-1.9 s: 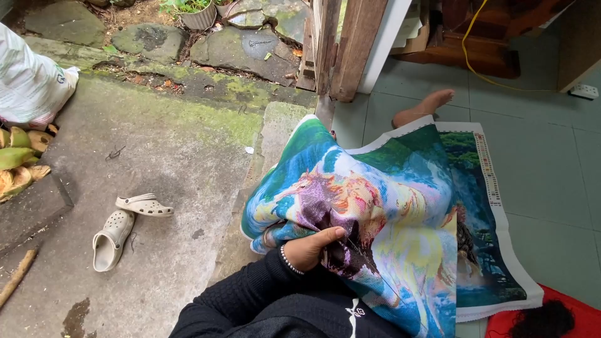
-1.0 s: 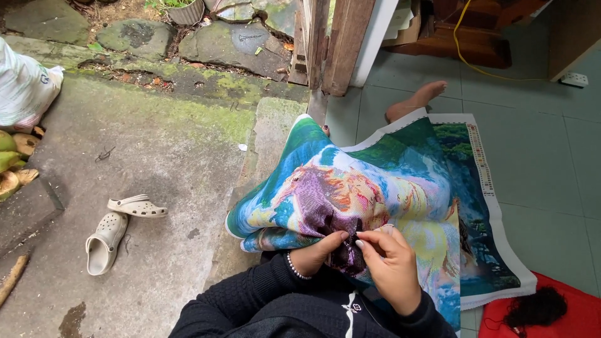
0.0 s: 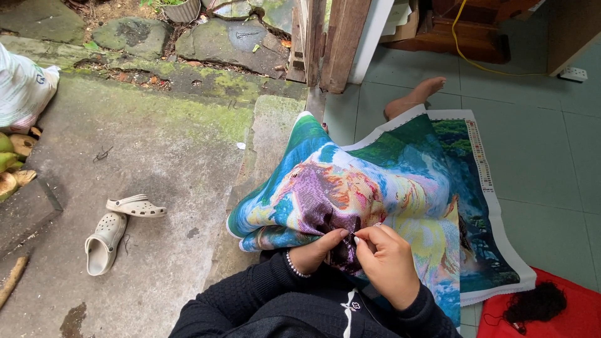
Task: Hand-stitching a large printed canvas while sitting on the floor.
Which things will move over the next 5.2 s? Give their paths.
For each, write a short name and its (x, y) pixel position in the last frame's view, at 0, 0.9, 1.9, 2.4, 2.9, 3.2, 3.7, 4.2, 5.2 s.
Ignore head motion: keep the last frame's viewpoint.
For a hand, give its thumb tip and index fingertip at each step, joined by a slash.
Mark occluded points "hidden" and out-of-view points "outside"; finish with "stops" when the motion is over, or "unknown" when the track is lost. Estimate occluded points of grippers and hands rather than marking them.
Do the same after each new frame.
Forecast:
needle with black thread: (353, 237) (351, 232) (343, 233) (407, 234) (378, 239) (353, 244) (353, 236) (352, 234) (344, 244)
left hand: (343, 233)/(354, 228) (341, 231)/(351, 232) (339, 232)/(354, 234) (341, 224)/(352, 221) (343, 220)/(351, 216) (341, 227)/(353, 220) stops
right hand: (360, 242)/(356, 238) (358, 235)/(354, 233) (348, 240)/(341, 225) (589, 270)/(580, 237) unknown

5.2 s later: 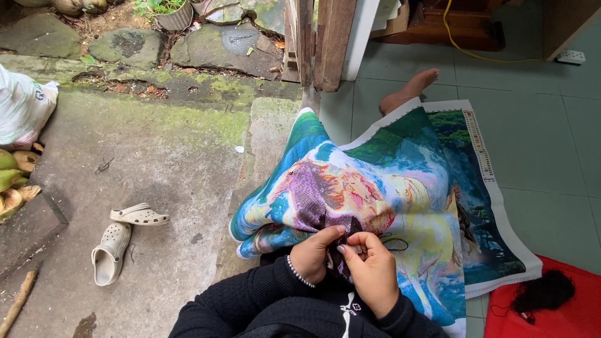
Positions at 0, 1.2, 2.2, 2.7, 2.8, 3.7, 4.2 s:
needle with black thread: (344, 243) (345, 244) (380, 205) (370, 211) (368, 212) (352, 221) (351, 225)
left hand: (338, 229)/(346, 233) (339, 229)/(349, 231) (343, 210)/(343, 210) (340, 212)/(343, 208) (339, 213)/(343, 208) (337, 225)/(349, 227) (337, 226)/(348, 231)
right hand: (343, 251)/(347, 243) (342, 251)/(360, 235) (414, 184)/(416, 191) unknown

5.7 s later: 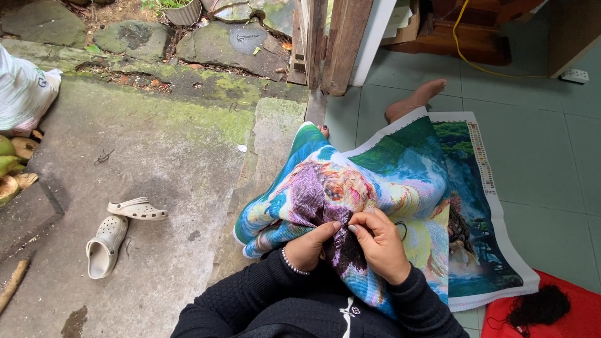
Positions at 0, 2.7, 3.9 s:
needle with black thread: (347, 225) (460, 283) (325, 276)
left hand: (335, 225)/(343, 229) (338, 250)/(340, 230) (320, 231)/(331, 215)
right hand: (353, 228)/(348, 225) (481, 294)/(489, 289) (331, 275)/(327, 273)

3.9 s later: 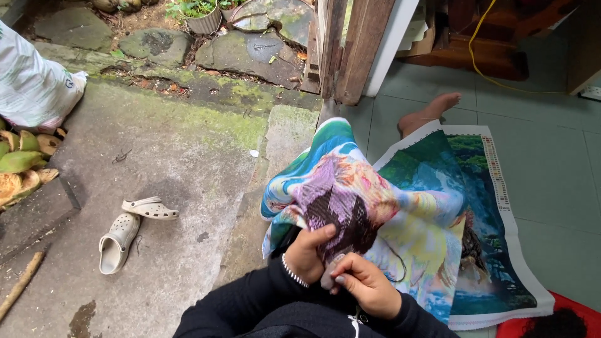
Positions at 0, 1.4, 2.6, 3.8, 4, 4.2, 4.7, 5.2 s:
needle with black thread: (334, 278) (359, 236) (356, 233) (354, 229) stops
left hand: (331, 233)/(343, 218) (345, 255)/(350, 215) (342, 241)/(356, 231) (343, 230)/(354, 229) stops
right hand: (340, 277)/(336, 275) (364, 244)/(361, 234) (361, 236)/(359, 233) (363, 230)/(358, 228) (363, 226)/(358, 226) (362, 226)/(358, 225) (363, 228)/(359, 226) (363, 233)/(356, 226)

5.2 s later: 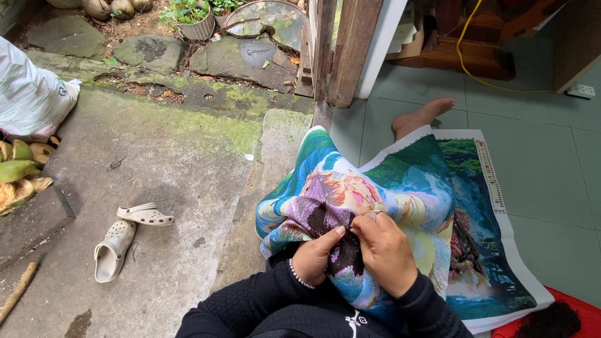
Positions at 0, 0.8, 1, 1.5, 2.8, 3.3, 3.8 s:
left hand: (341, 231)/(351, 225) (339, 228)/(351, 222) (340, 227)/(352, 223) (341, 227)/(353, 226) (342, 230)/(353, 227) (341, 242)/(351, 233) (345, 245)/(358, 243)
right hand: (359, 231)/(353, 224) (361, 230)/(354, 226) (359, 230)/(354, 225) (359, 230)/(354, 227) (360, 233)/(354, 229) (349, 239)/(343, 219) (338, 240)/(333, 221)

